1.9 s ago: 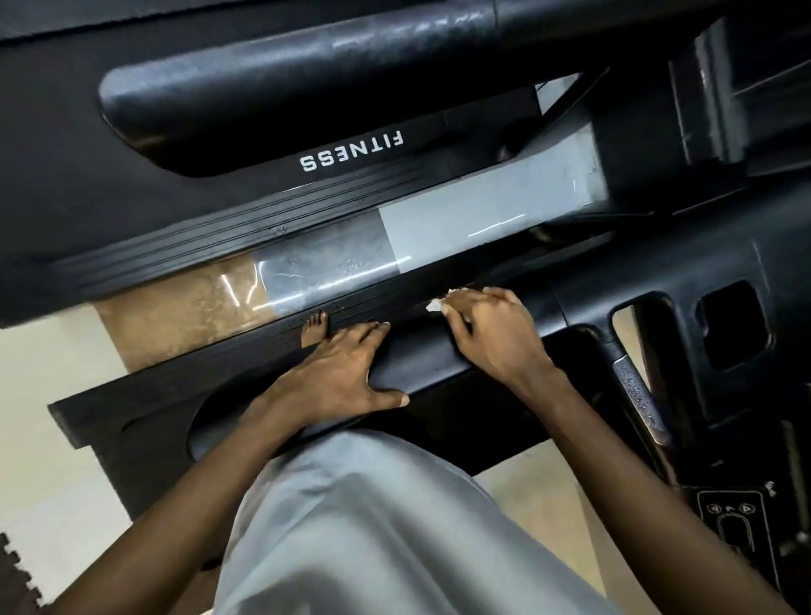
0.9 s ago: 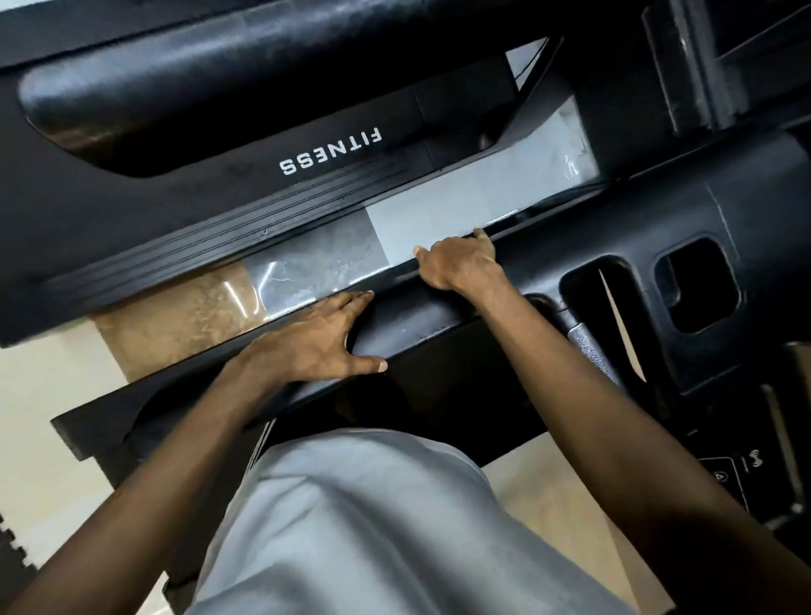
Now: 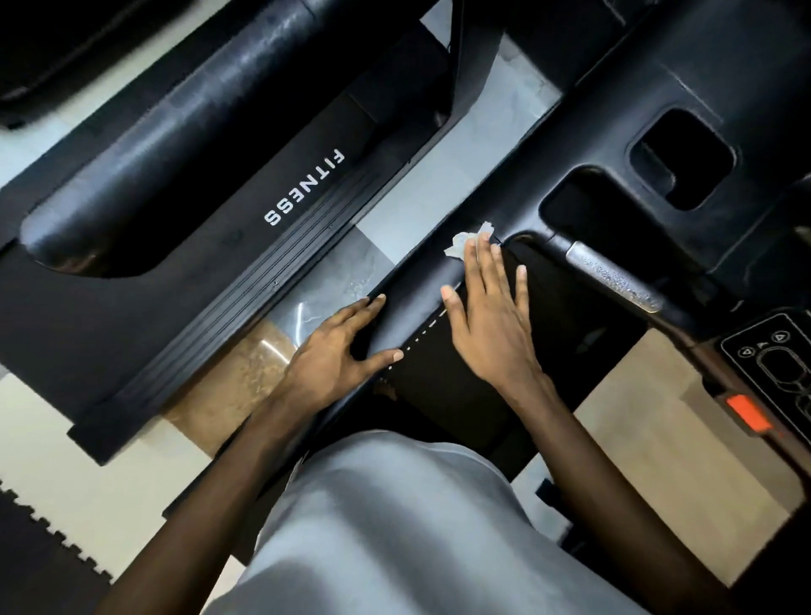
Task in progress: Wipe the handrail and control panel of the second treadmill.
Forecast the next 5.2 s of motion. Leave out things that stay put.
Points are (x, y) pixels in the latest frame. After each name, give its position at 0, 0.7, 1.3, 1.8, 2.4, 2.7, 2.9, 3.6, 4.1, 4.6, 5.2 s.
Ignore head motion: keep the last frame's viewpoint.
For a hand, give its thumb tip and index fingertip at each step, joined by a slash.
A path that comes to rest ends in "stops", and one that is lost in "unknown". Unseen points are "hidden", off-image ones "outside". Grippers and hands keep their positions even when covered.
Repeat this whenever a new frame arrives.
small white wipe: (466, 241) (482, 270) (466, 279) (474, 271) (479, 271) (485, 271) (489, 256) (457, 283) (448, 293) (471, 286) (435, 310)
left hand: (401, 355)/(382, 294) (403, 357)/(389, 302) (409, 358)/(389, 304) (408, 358)/(389, 308) (405, 368)/(389, 316) (402, 372)/(387, 319) (400, 372)/(387, 319) (399, 374)/(389, 324) (397, 376)/(388, 327) (375, 397)/(367, 346) (378, 395)/(369, 344)
right hand: (451, 288)/(474, 243) (454, 293)/(475, 267) (465, 292)/(465, 284) (469, 279)/(472, 268) (472, 281)/(476, 271) (483, 287)/(482, 274) (496, 268)/(497, 251) (452, 290)/(459, 281) (443, 301)/(449, 292) (467, 302)/(465, 293) (446, 319)/(445, 312)

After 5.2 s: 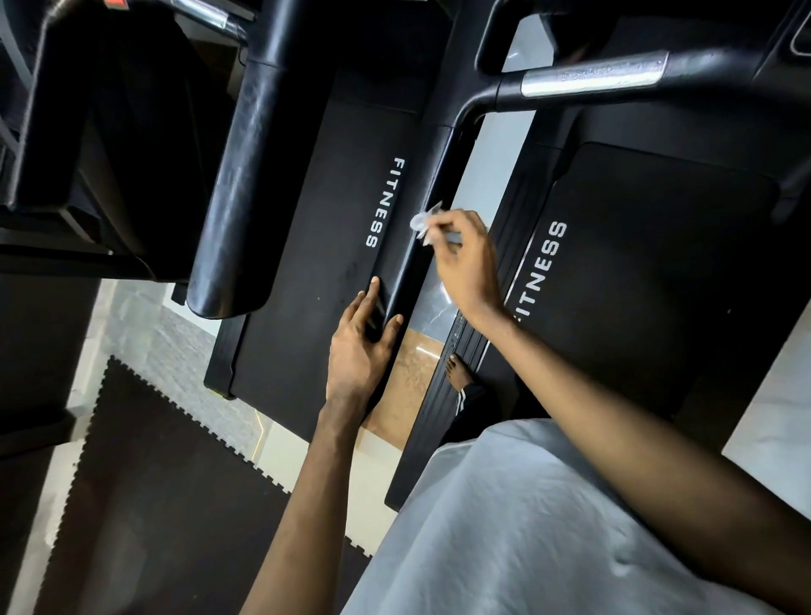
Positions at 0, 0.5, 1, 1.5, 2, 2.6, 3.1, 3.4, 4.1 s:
small white wipe: (423, 223) (441, 229) (431, 220) (418, 225) (425, 262) (430, 275) (395, 294) (382, 341) (405, 329)
left hand: (399, 316)/(375, 276) (400, 316)/(374, 277) (395, 327)/(372, 283) (382, 359)/(365, 317) (379, 368)/(363, 323) (372, 386)/(352, 345) (364, 410)/(350, 369) (356, 427)/(344, 384) (358, 423)/(346, 384)
right hand: (439, 227)/(434, 221) (444, 240)/(442, 232) (439, 227)/(436, 221) (425, 241)/(421, 236) (428, 269)/(429, 258) (429, 292)/(425, 279) (399, 305)/(397, 299) (388, 347)/(387, 343) (406, 333)/(406, 326)

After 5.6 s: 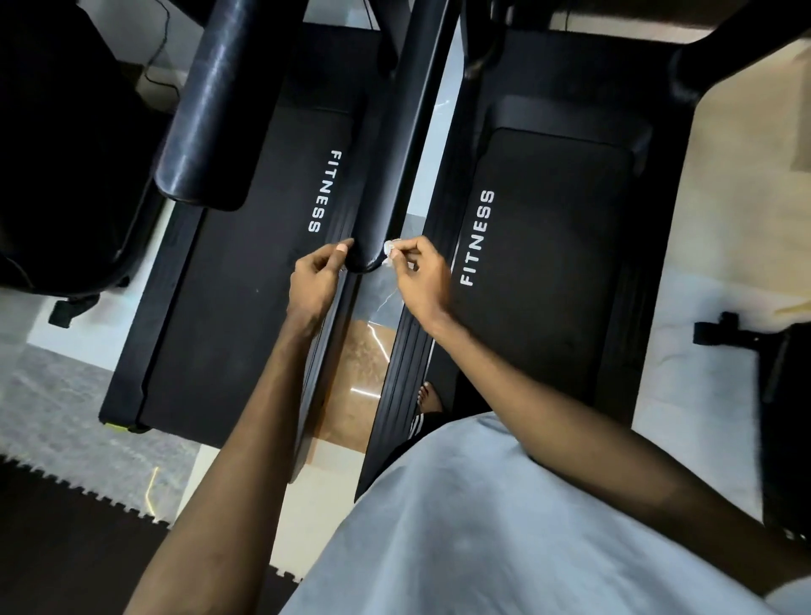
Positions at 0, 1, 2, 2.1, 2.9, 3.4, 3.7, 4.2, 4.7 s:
small white wipe: (389, 250) (400, 255) outside outside outside outside outside outside outside
left hand: (346, 248)/(355, 242) (362, 252)/(360, 233) outside outside outside outside outside outside outside
right hand: (395, 253)/(394, 250) (407, 250)/(405, 247) outside outside outside outside outside outside outside

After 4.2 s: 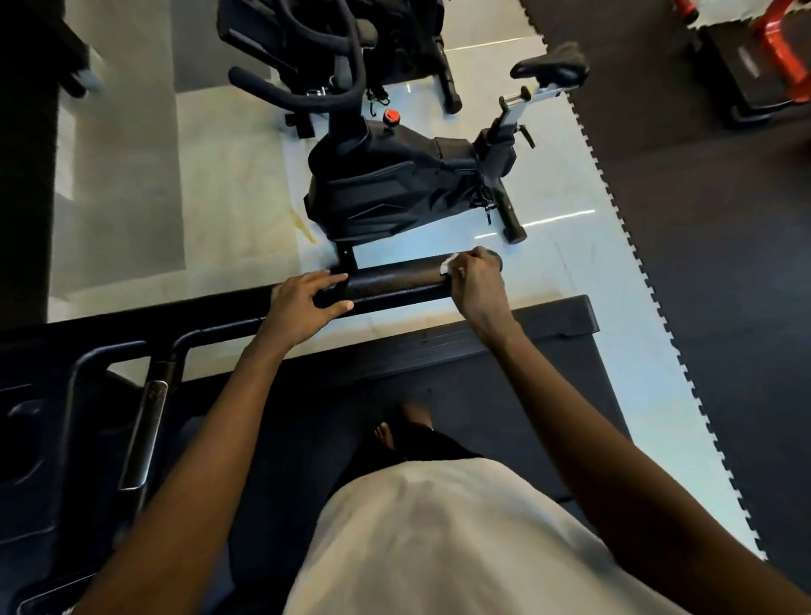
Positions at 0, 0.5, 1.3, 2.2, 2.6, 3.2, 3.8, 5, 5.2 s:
small white wipe: (449, 264) (440, 260) (441, 269) (454, 270) (469, 258) (451, 251) (450, 248) (392, 286) (406, 280)
left hand: (352, 303)/(345, 275) (369, 302)/(363, 277) (388, 291)/(369, 278) (410, 289)/(368, 279) (417, 284)/(368, 288) (437, 271)/(388, 294) (435, 272)/(388, 293) (350, 289)/(304, 304) (352, 292)/(306, 306)
right hand: (453, 268)/(444, 273) (443, 265)/(445, 270) (454, 269)/(446, 273) (471, 270)/(459, 273) (480, 254)/(468, 256) (462, 250)/(454, 251) (459, 248)/(452, 251) (402, 278)/(390, 284) (418, 270)/(406, 276)

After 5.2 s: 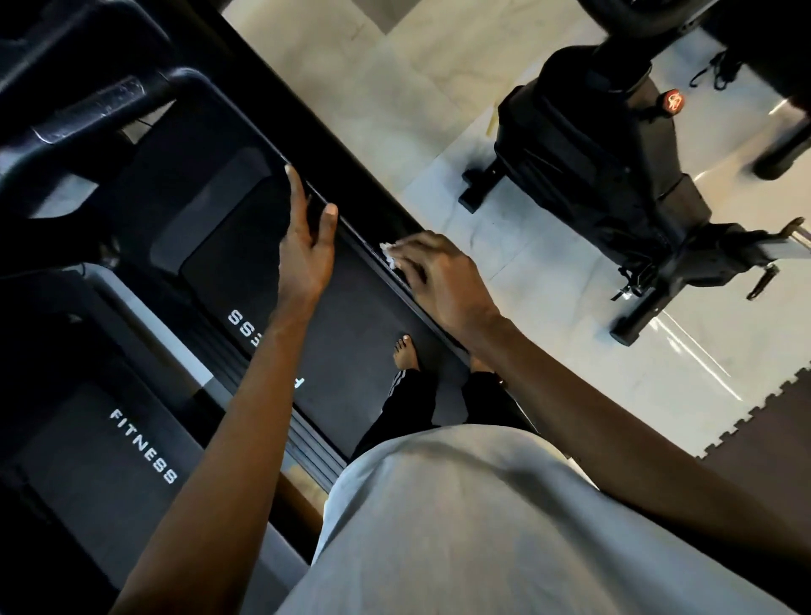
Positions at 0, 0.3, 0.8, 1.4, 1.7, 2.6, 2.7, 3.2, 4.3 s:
small white wipe: (389, 255) (395, 229) (418, 218) (409, 208) (384, 230) (392, 193) (371, 182) (350, 163) (333, 171)
left hand: (335, 205)/(291, 169) (349, 212)/(296, 174) (347, 206)/(290, 170) (341, 218)/(291, 180) (328, 187)/(277, 154) (320, 187)/(277, 152) (318, 185)/(277, 151) (304, 165)/(256, 133) (273, 125)/(222, 91)
right hand: (408, 261)/(395, 251) (404, 236)/(393, 223) (426, 225)/(413, 221) (419, 213)/(407, 207) (398, 235)/(382, 227) (402, 199)/(388, 191) (389, 188)/(373, 178) (368, 167)/(356, 159) (345, 177)/(332, 168)

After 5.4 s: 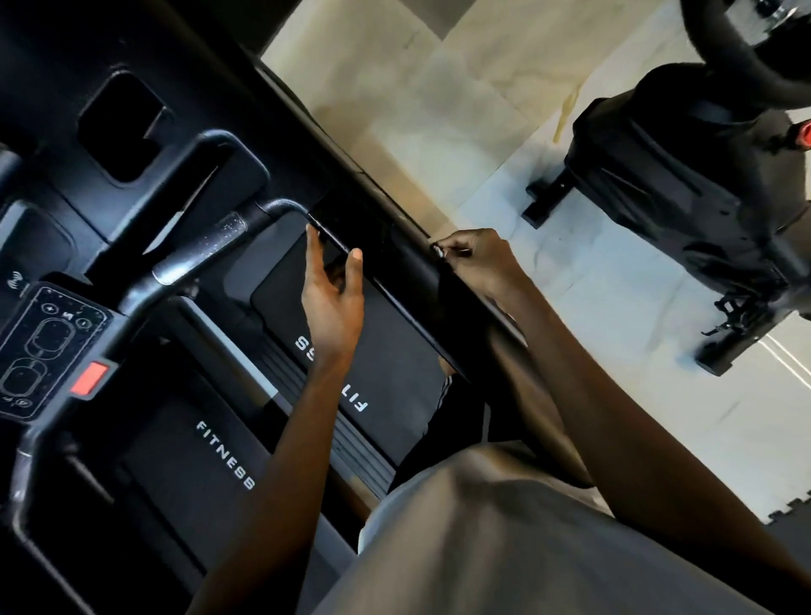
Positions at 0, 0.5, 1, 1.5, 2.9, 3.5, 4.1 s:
small white wipe: (438, 250) (413, 226) (409, 256) (350, 223) (368, 259) (444, 350) (441, 357)
left hand: (356, 253)/(311, 228) (353, 252)/(309, 228) (335, 228)/(295, 218) (301, 213)/(314, 228) (324, 230)/(330, 194) (325, 235)/(338, 208) (357, 260)/(380, 241)
right hand: (444, 247)/(432, 243) (428, 234)/(416, 229) (425, 266)/(405, 246) (372, 238)/(350, 216) (381, 280)/(376, 256) (451, 374)/(450, 352) (439, 373)/(448, 359)

